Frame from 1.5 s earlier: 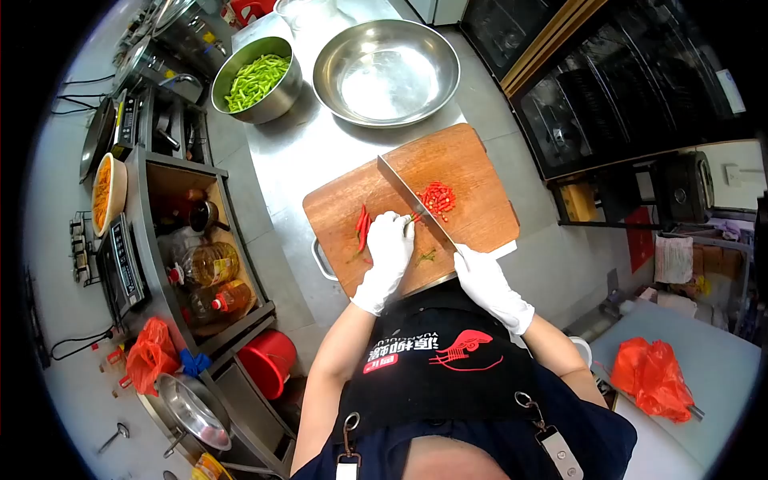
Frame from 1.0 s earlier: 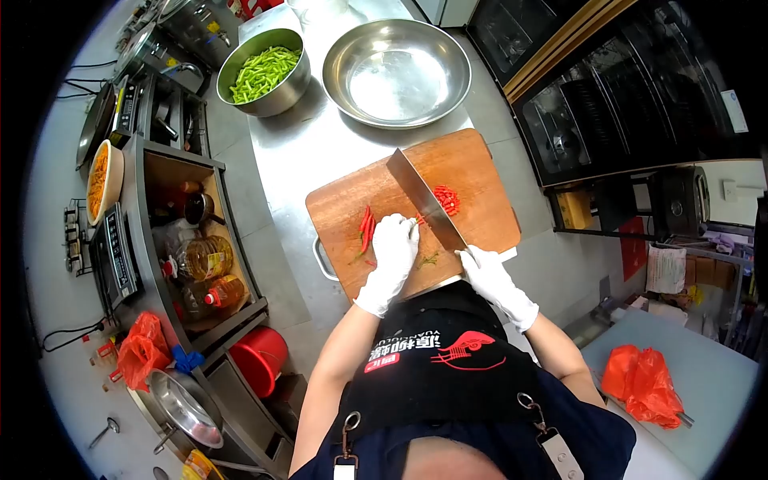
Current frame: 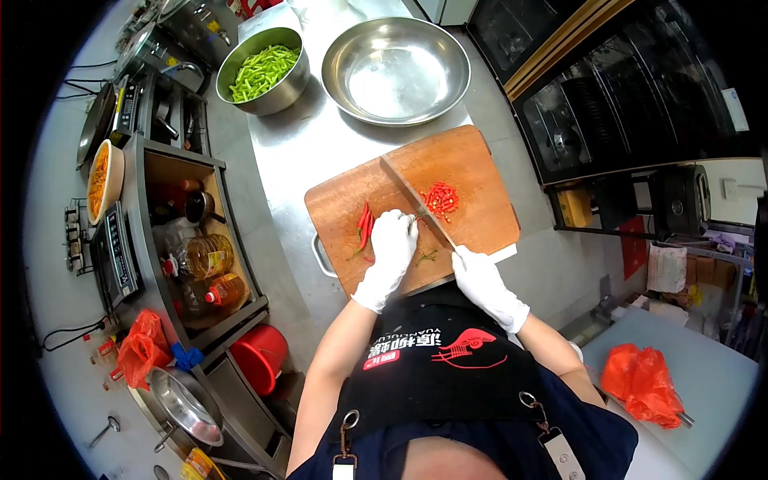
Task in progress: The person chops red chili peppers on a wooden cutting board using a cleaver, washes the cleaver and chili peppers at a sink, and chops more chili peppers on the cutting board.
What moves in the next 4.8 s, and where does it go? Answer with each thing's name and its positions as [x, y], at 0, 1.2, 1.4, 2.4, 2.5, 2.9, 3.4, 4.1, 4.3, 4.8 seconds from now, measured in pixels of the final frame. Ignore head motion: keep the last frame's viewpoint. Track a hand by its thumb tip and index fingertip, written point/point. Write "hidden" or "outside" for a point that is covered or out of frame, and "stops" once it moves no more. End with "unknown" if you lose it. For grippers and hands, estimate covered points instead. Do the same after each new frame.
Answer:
steel cleaver: [418, 202] [436, 193] [436, 193] [438, 194] [437, 194] [434, 195] [427, 200] [424, 203] [421, 204] [428, 198]
left hand: [415, 223]/[412, 221] [410, 216]/[405, 215] [414, 223]/[409, 216] [414, 249]/[408, 252] [415, 250]/[410, 249] [415, 231]/[407, 231] [411, 219]/[408, 224] stops
right hand: [455, 255]/[458, 260] [469, 245]/[465, 250] [468, 246]/[466, 250] [468, 247]/[467, 253] stops

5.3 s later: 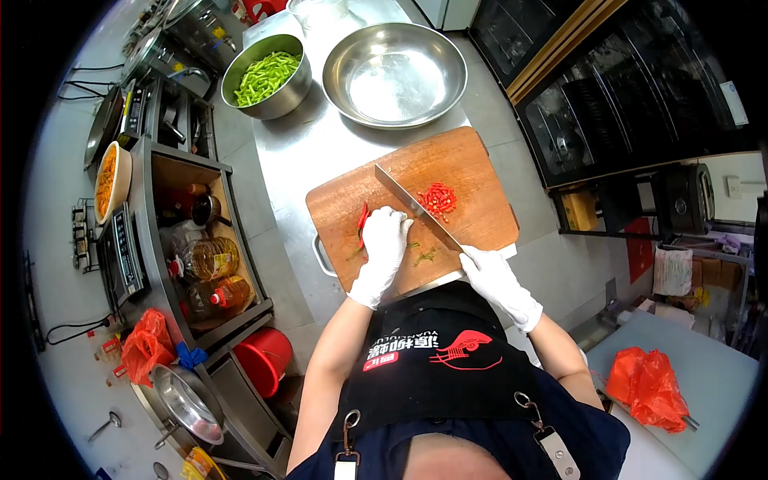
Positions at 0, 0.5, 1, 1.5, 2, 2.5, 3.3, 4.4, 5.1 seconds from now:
steel cleaver: [418, 209] [412, 209] [435, 194] [435, 193] [436, 193] [422, 203] [415, 205] [399, 209] [436, 195]
bunch of red chili peppers: [362, 221] [362, 221] [362, 221] [362, 221] [400, 217] [403, 216] [405, 213] [403, 214] [424, 210]
left hand: [410, 222]/[404, 219] [410, 220]/[405, 219] [418, 251]/[416, 248] [353, 243]/[342, 228] [397, 229]/[395, 207] [397, 230]/[393, 219] [403, 223]/[400, 217] [401, 222]/[399, 222] [422, 218]/[421, 212]
right hand: [463, 257]/[462, 252] [458, 256]/[463, 260] [471, 245]/[471, 242] [472, 243]/[470, 241] [472, 245]/[471, 248] [463, 253]/[463, 252] [459, 257]/[459, 252] [441, 256]/[447, 259] [471, 252]/[471, 254]

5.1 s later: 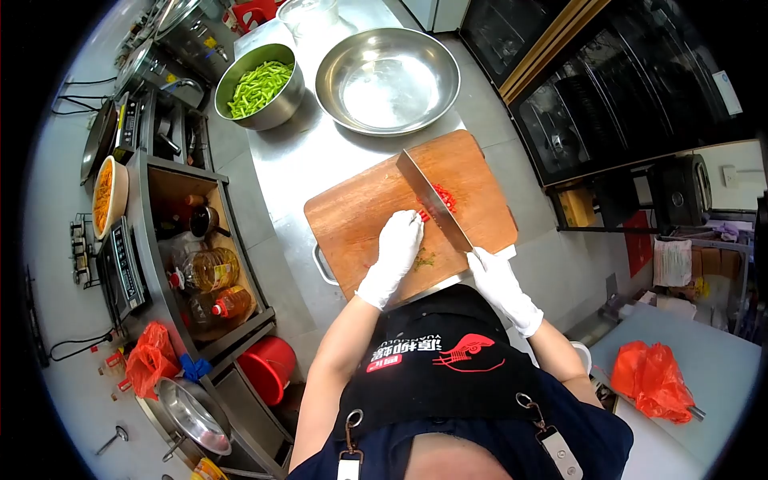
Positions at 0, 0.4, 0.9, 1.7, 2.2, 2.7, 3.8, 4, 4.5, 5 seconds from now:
steel cleaver: [434, 200] [426, 208] [424, 196] [421, 208] [422, 195] [418, 202] [411, 201] [409, 201] [411, 192] [408, 200]
right hand: [471, 257]/[471, 258] [467, 260]/[468, 263] [462, 249]/[461, 249] [463, 260]/[463, 256] [459, 249]/[459, 249] [460, 253]/[460, 253] [452, 250]/[452, 246] stops

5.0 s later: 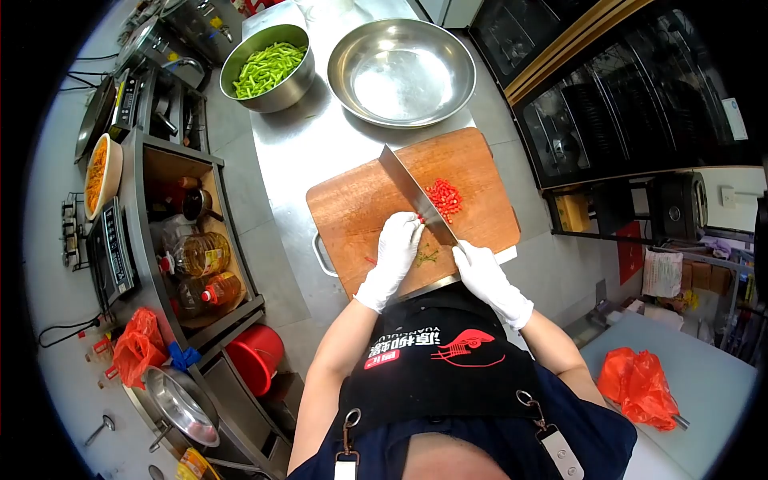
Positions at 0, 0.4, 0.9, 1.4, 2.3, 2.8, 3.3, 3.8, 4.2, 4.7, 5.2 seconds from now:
steel cleaver: [418, 196] [411, 197] [430, 191] [442, 191] [434, 196] [432, 196] [430, 193] [434, 190] [430, 193] [425, 193] [444, 190]
left hand: [422, 227]/[417, 222] [421, 227]/[418, 223] [419, 226]/[417, 222] [419, 222]/[416, 218] [423, 220]/[421, 217] [422, 219]/[420, 217] [421, 218]/[422, 214] [421, 218]/[420, 215] [421, 218]/[420, 215] [422, 217]/[420, 215] [410, 212]/[407, 210]
right hand: [456, 250]/[456, 249] [446, 248]/[451, 253] [462, 244]/[462, 243] [471, 245]/[470, 247] [468, 254]/[466, 250] [468, 253]/[466, 250] [458, 248]/[461, 253] [469, 250]/[469, 253] [466, 250]/[466, 254] [457, 249]/[459, 254] [471, 246]/[461, 250]

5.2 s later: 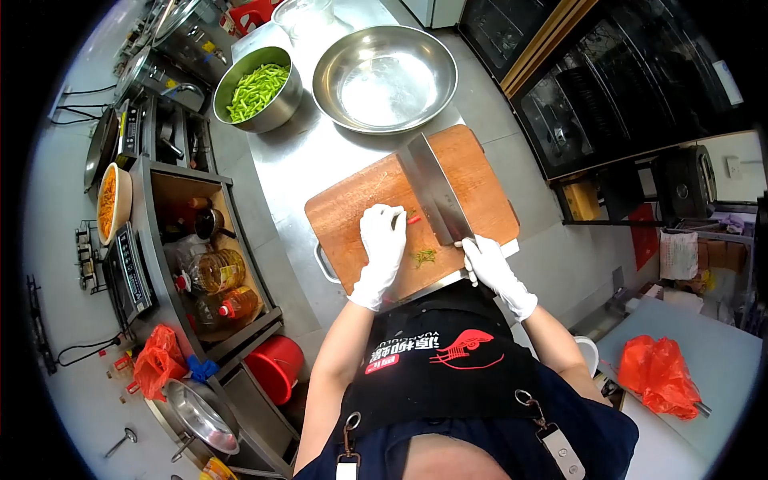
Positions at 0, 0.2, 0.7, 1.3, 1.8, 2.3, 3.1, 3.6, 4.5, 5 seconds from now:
steel cleaver: [434, 190] [436, 189] [433, 190] [414, 203] [416, 202] [413, 197] [413, 200] [423, 197] stops
left hand: [403, 215]/[400, 213] [405, 213]/[401, 215] [420, 253]/[412, 256] [406, 227]/[403, 222] [408, 223]/[405, 223] [405, 223]/[404, 222] [406, 224]/[404, 223] [415, 219]/[413, 217] stops
right hand: [465, 243]/[457, 248] [465, 244]/[458, 248] [462, 244]/[461, 251] [456, 256]/[456, 253] [458, 254]/[459, 254] [449, 248]/[453, 253] [452, 249]/[456, 253] [465, 251]/[466, 251] stops

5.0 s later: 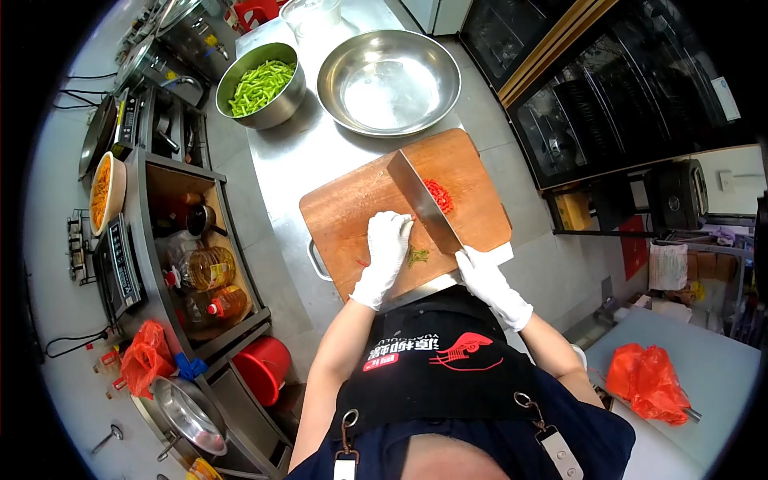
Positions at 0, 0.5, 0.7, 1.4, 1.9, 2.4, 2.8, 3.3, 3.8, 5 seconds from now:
steel cleaver: [425, 202] [419, 209] [418, 208] [425, 206] [427, 205] [423, 209] [429, 204] [416, 206] [415, 201] [400, 205]
pair of red chili peppers: hidden hidden hidden hidden [370, 285] [386, 241] [402, 222] stops
left hand: [412, 223]/[408, 220] [411, 224]/[408, 221] [411, 224]/[407, 221] [412, 249]/[408, 243] [357, 297]/[344, 287] [383, 253]/[381, 233] [398, 231]/[394, 215] [395, 226]/[394, 221] stops
right hand: [459, 255]/[459, 257] [462, 260]/[459, 252] [462, 258]/[459, 253] [463, 253]/[464, 256] [464, 252]/[463, 251] [461, 255]/[462, 256] [465, 254]/[465, 255] [459, 258]/[458, 254] [455, 252]/[456, 252] [439, 251]/[442, 255]

